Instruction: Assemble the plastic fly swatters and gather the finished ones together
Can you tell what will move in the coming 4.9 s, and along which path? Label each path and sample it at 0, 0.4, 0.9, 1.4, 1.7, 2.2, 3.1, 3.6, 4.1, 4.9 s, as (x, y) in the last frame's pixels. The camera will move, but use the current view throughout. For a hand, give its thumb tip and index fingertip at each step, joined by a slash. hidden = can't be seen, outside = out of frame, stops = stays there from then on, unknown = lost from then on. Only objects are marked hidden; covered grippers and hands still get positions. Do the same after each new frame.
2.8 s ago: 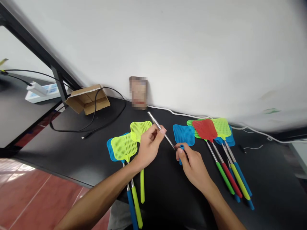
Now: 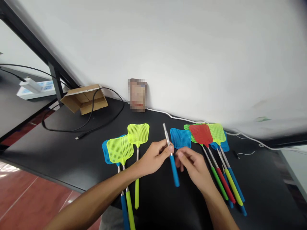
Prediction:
blue mesh swatter head: (181, 138) (176, 136) (200, 128) (187, 136) (171, 135) stops
telescopic metal rod: (167, 139) (171, 136) (173, 145) (170, 150) (171, 150) (172, 153) (174, 151) (193, 153) (181, 153) (171, 150)
blue handle grip: (175, 171) (159, 166) (148, 173) (150, 172) (147, 174) (144, 175) (143, 172) (144, 174) stops
left hand: (174, 146)/(172, 154) (170, 139)/(168, 153) (175, 146)/(178, 150) (175, 146)/(177, 150) (175, 146)/(176, 152) (178, 149)/(174, 158) (178, 150)/(173, 160) (182, 159)/(178, 168) (181, 153)/(179, 162) (175, 146)/(175, 156)
right hand: (180, 152)/(178, 156) (174, 141)/(186, 140) (200, 136)/(198, 141) (183, 143)/(186, 142) (180, 144)/(183, 136) (179, 144)/(179, 151) (178, 145)/(177, 154) (222, 142)/(222, 146) (195, 142)/(192, 146) (182, 141)/(177, 147)

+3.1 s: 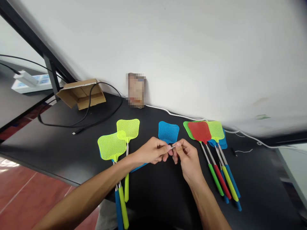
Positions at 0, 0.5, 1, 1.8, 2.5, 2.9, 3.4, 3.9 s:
blue mesh swatter head: (168, 132) (168, 132) (168, 132) (168, 132) (166, 129) (198, 128) (192, 128) (192, 128)
telescopic metal rod: (172, 148) (190, 150) (178, 150) (167, 147) (156, 140) (162, 145) (170, 152) (169, 151)
blue handle grip: (140, 167) (140, 170) (140, 172) (139, 173) (143, 169) (145, 172) (149, 173) (149, 172)
left hand: (175, 146)/(170, 156) (179, 155)/(175, 164) (178, 150)/(176, 159) (172, 143)/(172, 152) (162, 131)/(164, 138) (168, 138)/(170, 144) (175, 149)/(178, 153) (175, 149)/(178, 152)
right hand: (176, 142)/(175, 150) (220, 139)/(219, 143) (193, 139)/(190, 142) (179, 137)/(175, 144) (164, 134)/(172, 132) (199, 133)/(195, 137) (191, 136)/(190, 141) (188, 137)/(188, 142)

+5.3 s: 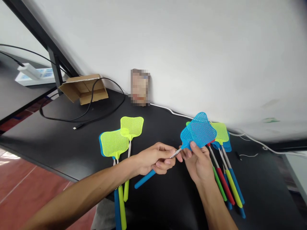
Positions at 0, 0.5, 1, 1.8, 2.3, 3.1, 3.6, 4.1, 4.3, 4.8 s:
blue mesh swatter head: (198, 131) (198, 135) (154, 106) (218, 134) (212, 134) stops
telescopic metal rod: (175, 154) (175, 153) (166, 137) (227, 160) (224, 160) stops
blue handle grip: (145, 179) (146, 178) (173, 166) (236, 187) (239, 193) stops
lime mesh swatter head: (131, 126) (131, 126) (131, 126) (131, 126) (131, 126) (133, 122) (139, 106) (164, 105) (167, 101) (161, 97)
telescopic metal rod: (130, 149) (130, 149) (130, 149) (130, 149) (130, 149) (132, 146) (141, 135) (169, 136) (170, 135) (167, 132)
lime handle grip: (126, 190) (126, 190) (126, 190) (126, 190) (126, 190) (136, 180) (142, 174) (171, 151) (173, 167) (169, 152)
lime fly swatter: (118, 162) (118, 162) (118, 162) (118, 162) (118, 162) (125, 158) (133, 149) (132, 134) stops
blue fly swatter: (115, 162) (115, 162) (115, 162) (115, 162) (115, 162) (115, 162) (116, 160) (113, 140) stops
left hand: (178, 152)/(180, 162) (180, 151)/(180, 160) (167, 133)/(169, 135) (171, 139)/(173, 143) (169, 138)/(171, 140) (102, 166)/(111, 160) (132, 205)/(140, 189) (135, 167)/(141, 152) (175, 145)/(179, 142) (175, 138)/(172, 145)
right hand: (191, 141)/(193, 153) (187, 143)/(191, 157) (170, 149)/(168, 144) (234, 172)/(235, 172) (194, 175)/(195, 172) (129, 159)/(134, 160) (139, 145)/(141, 154) (172, 148)/(165, 148) (174, 150)/(167, 153) (172, 151)/(166, 157)

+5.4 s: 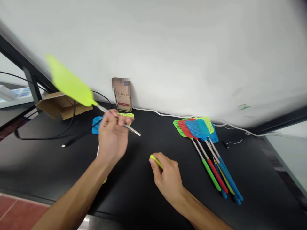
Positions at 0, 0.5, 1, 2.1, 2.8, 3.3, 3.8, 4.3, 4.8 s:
lime mesh swatter head: (71, 83) (156, 101) (177, 125) (199, 124) (173, 135) (171, 142) stops
telescopic metal rod: (119, 120) (143, 144) (160, 143) (156, 170) (151, 149) (161, 149) (156, 149) (151, 150) (156, 150)
lime handle grip: (157, 162) (169, 144) (171, 151) (171, 151) (171, 151) (167, 151) (164, 158) (165, 151) (164, 150)
left hand: (115, 112)/(119, 119) (151, 132)/(152, 129) (161, 143)/(162, 145) (166, 156)/(161, 165) (156, 139)/(154, 128) (155, 140)/(155, 132) (157, 148)/(148, 155) (154, 147)/(146, 154) (157, 148)/(146, 152)
right hand: (153, 159)/(152, 163) (168, 144)/(166, 142) (167, 145)/(164, 143) (197, 132)/(191, 140) (178, 140)/(184, 132) (167, 150)/(169, 150) (163, 158)/(165, 160) (166, 153)/(169, 158) (165, 152)/(168, 157)

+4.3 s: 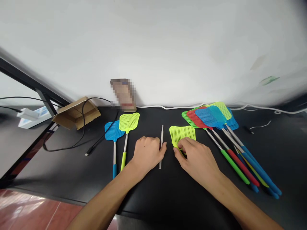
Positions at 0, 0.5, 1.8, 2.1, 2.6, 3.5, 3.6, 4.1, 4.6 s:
telescopic metal rod: (161, 147) (166, 146) (146, 128) (145, 128) (148, 127) (154, 133) (155, 134) (156, 135) (156, 131)
lime handle grip: (176, 146) (175, 145) (173, 154) (173, 155) (175, 154) (176, 156) (177, 156) (173, 157) (166, 149)
left hand: (165, 143)/(157, 151) (167, 144)/(157, 149) (144, 126)/(149, 129) (144, 125)/(147, 127) (151, 129)/(153, 130) (161, 133)/(164, 139) (162, 134)/(165, 140) (164, 138)/(166, 144) (164, 135)/(165, 140)
right hand: (177, 148)/(182, 153) (177, 147)/(181, 152) (174, 154)/(173, 153) (174, 155)/(174, 154) (175, 154)/(175, 150) (177, 153)/(176, 151) (177, 153)/(177, 151) (175, 155)/(174, 154) (175, 151)/(175, 144)

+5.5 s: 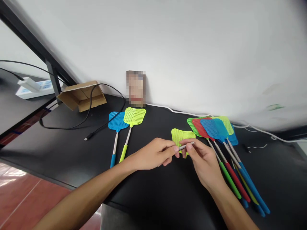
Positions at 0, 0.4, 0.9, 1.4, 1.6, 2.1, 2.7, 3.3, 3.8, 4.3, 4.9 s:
lime mesh swatter head: (183, 139) (183, 139) (183, 139) (183, 139) (183, 139) (183, 139) (183, 139) (181, 140) (204, 124) (212, 125) (213, 124)
telescopic metal rod: (182, 148) (191, 148) (188, 148) (182, 149) (189, 148) (213, 151) (180, 148) (172, 141) (174, 141) (178, 142) (179, 145)
lime handle grip: (154, 164) (143, 171) (139, 172) (144, 172) (144, 172) (144, 173) (144, 175) (150, 169) (150, 169) (154, 165) (154, 166)
left hand: (181, 147)/(178, 159) (182, 150)/(174, 164) (180, 151)/(171, 164) (183, 148)/(174, 162) (183, 148)/(173, 162) (183, 158)/(173, 170) (182, 145)/(175, 160) (174, 135)/(173, 150) (176, 138)/(175, 151) (180, 143)/(176, 153) (181, 145)/(177, 155)
right hand: (187, 145)/(181, 142) (215, 135)/(209, 139) (207, 135)/(202, 138) (188, 144)/(182, 146) (204, 137)/(198, 139) (261, 134)/(256, 137) (187, 144)/(179, 148) (176, 146)/(189, 133) (202, 135)/(200, 135) (208, 134)/(204, 138) (207, 135)/(203, 141)

